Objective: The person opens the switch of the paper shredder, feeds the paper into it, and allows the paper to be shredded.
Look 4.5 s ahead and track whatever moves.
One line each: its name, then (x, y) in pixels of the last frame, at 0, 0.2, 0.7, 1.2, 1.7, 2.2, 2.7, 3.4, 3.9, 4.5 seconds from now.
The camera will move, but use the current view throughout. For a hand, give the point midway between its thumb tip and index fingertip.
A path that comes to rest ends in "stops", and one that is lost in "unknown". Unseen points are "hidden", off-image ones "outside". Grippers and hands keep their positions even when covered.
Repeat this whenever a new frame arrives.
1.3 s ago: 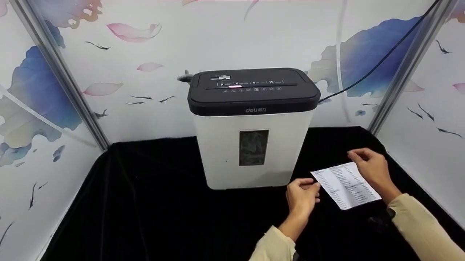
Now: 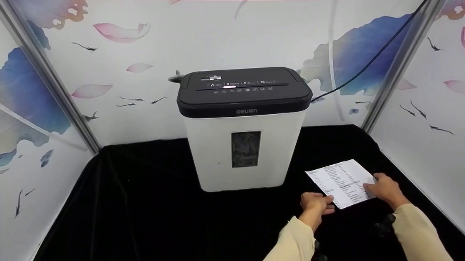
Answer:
printed white paper sheet: (343, 183) (344, 184) (345, 188) (346, 182) (344, 180) (334, 179) (316, 180) (293, 175) (276, 158) (258, 135)
left hand: (330, 197) (332, 200) (326, 202) (323, 201) (318, 196) (302, 195) (283, 196) (256, 191) (234, 175) (215, 156)
right hand: (372, 180) (374, 181) (377, 180) (381, 178) (377, 179) (366, 181) (350, 180) (332, 177) (319, 164) (306, 139)

